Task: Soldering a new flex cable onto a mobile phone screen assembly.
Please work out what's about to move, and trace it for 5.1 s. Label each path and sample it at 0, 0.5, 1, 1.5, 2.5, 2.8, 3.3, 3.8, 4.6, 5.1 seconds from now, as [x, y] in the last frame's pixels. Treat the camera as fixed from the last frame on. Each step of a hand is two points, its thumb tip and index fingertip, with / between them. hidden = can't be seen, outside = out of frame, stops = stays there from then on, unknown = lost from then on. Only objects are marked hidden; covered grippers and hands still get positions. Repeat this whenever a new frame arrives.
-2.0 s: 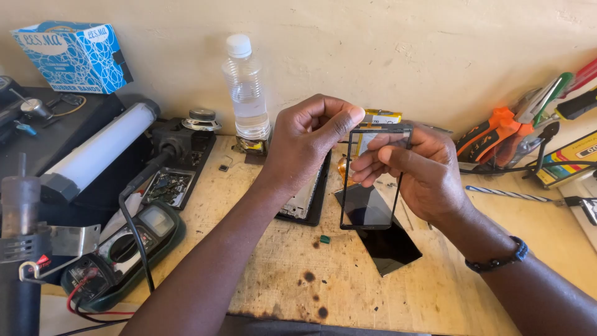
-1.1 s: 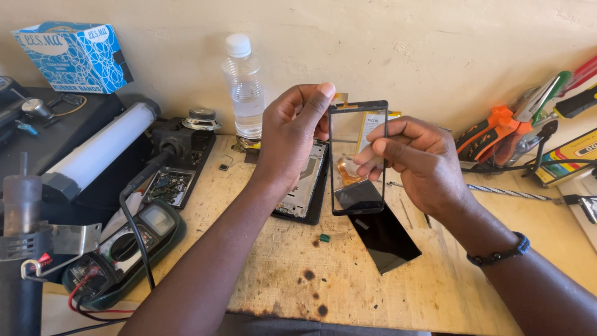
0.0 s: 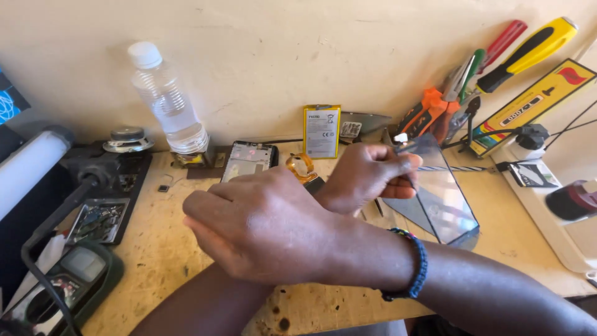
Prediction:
clear touchscreen glass with black border: [438, 192] [474, 209] [488, 201] stops
black phone display with orange flex cable: [314, 187] [314, 187] [314, 187] [314, 187] [314, 187] [314, 230] [300, 209] [287, 171] [286, 158] [277, 156]
left hand: [419, 158]/[415, 171] [453, 194]/[451, 189] [467, 218]/[471, 196] [346, 158]/[355, 166] [293, 168]/[307, 158] [299, 166]/[306, 159] [293, 128]/[303, 121] [282, 101]/[292, 103] [305, 118]/[312, 130] [294, 112]/[299, 117]
right hand: [189, 217]/[214, 222] [297, 124]/[291, 133] [290, 142]/[282, 149] [345, 100]/[335, 111] [330, 168]/[329, 167] [328, 173]/[322, 169] [313, 174]/[310, 163] [328, 139]/[324, 120] [314, 144]/[321, 110] [298, 157]/[303, 142]

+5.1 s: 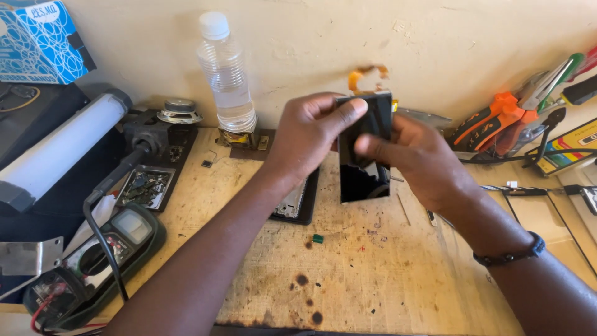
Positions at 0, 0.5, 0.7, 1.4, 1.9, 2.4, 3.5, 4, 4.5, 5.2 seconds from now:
black phone display with orange flex cable: [365, 149] [365, 147] [364, 150] [360, 158] [359, 183] [363, 202] [358, 223] stops
black corded soldering iron: [121, 171] [121, 171] [121, 171] [121, 171] [121, 171] [121, 171] [121, 171] [121, 171] [121, 171] [135, 155]
left hand: [355, 102]/[358, 108] [354, 96]/[353, 115] [352, 94]/[349, 121] [350, 95]/[344, 132] [356, 119]/[358, 143] [348, 144]/[349, 154] [334, 159]/[328, 173] [342, 137]/[335, 142] [345, 131]/[336, 144] [339, 139]/[328, 147]
right hand: [353, 151]/[357, 136] [350, 153]/[351, 137] [350, 156]/[352, 134] [349, 165]/[351, 145] [376, 144]/[371, 130] [372, 161]/[371, 151] [378, 158]/[372, 155] [376, 133]/[358, 142] [175, 150]/[149, 141] [99, 156]/[99, 137]

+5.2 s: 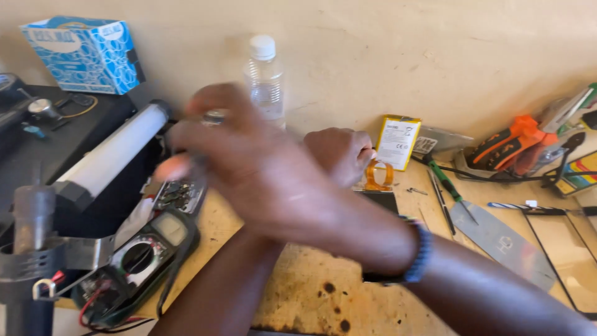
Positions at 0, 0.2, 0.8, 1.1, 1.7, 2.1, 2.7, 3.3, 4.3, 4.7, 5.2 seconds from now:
black corded soldering iron: [201, 159] [392, 71] [545, 119] [527, 123] [509, 128] [496, 131] [490, 139] [492, 134] [480, 151] [468, 156] [466, 156]
left hand: [369, 152]/[357, 159] [373, 157]/[370, 153] [369, 169]/[364, 168] [378, 138]/[367, 134] [380, 166]/[392, 122] [376, 166]/[388, 126] [373, 151]/[386, 137] [386, 175]/[379, 174] [386, 189]/[380, 181] [385, 191]/[388, 184] [384, 192]/[384, 185]
right hand: [186, 158]/[188, 141] [444, 36]/[395, 70] [587, 81]/[554, 113] [536, 88]/[536, 106] [496, 106]/[511, 119] [478, 116]/[501, 117] [472, 128]/[488, 123] [477, 122]/[496, 117] [452, 154]/[481, 139] [446, 156]/[473, 147] [446, 152]/[471, 146]

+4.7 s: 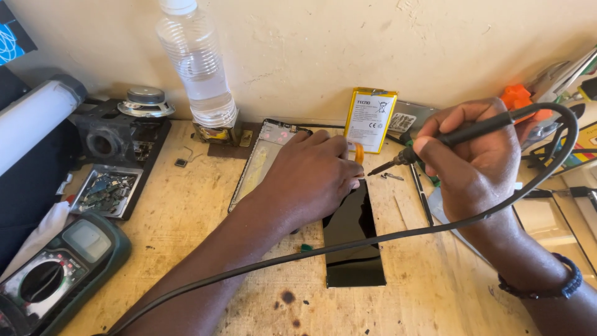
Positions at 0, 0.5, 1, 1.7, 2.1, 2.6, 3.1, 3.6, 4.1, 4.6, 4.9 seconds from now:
black corded soldering iron: [448, 140] [446, 140] [457, 139] [452, 140] [446, 140] [441, 142] [434, 146] [444, 147] [430, 152] [437, 151] [432, 153]
left hand: [354, 181]/[358, 173] [353, 183]/[354, 174] [356, 170]/[351, 171] [353, 177]/[348, 171] [369, 196]/[349, 178] [375, 242]/[348, 168] stops
right hand: [422, 142]/[454, 130] [422, 136]/[452, 129] [432, 133]/[461, 130] [428, 134]/[457, 130] [423, 135]/[451, 131] [416, 137]/[445, 135] [411, 143]/[439, 137] [420, 142]/[448, 137] [407, 149]/[432, 144] [413, 149]/[440, 141] [409, 150]/[434, 144]

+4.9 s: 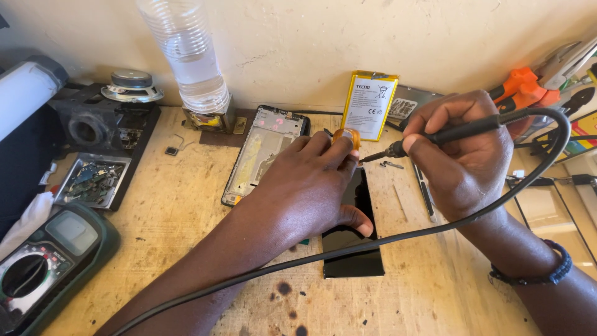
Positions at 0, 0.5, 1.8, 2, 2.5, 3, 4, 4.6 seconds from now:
black corded soldering iron: [435, 138] [445, 136] [454, 117] [451, 119] [441, 127] [429, 131] stops
left hand: [373, 234]/[347, 157] [374, 232]/[347, 158] [366, 198]/[345, 180] [370, 197]/[346, 175] [363, 205]/[344, 170] [350, 191]/[347, 169] stops
right hand: [411, 135]/[437, 129] [420, 132]/[449, 124] [438, 119]/[456, 100] [435, 124]/[456, 106] [427, 134]/[443, 115] [414, 136]/[430, 119] [418, 142]/[432, 123] [420, 142]/[435, 123]

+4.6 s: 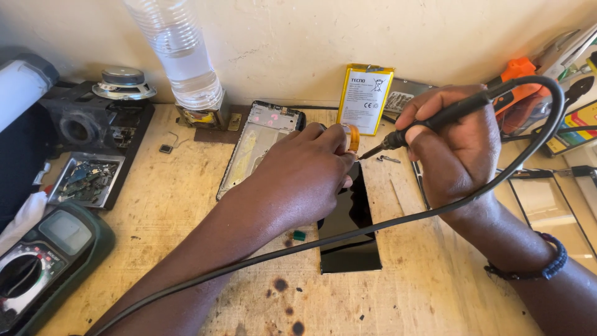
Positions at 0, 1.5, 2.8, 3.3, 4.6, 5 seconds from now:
black corded soldering iron: [428, 124] [178, 74] [215, 71] [218, 73] [450, 34] [429, 114]
left hand: [344, 183]/[341, 168] [331, 164]/[333, 164] [304, 177]/[308, 165] [345, 169]/[352, 147] [328, 168]/[336, 152] [321, 172]/[347, 155]
right hand: [414, 134]/[429, 114] [163, 91]/[167, 86] [199, 83]/[205, 81] [205, 92]/[204, 90] [429, 27]/[452, 20] [413, 113]/[431, 102]

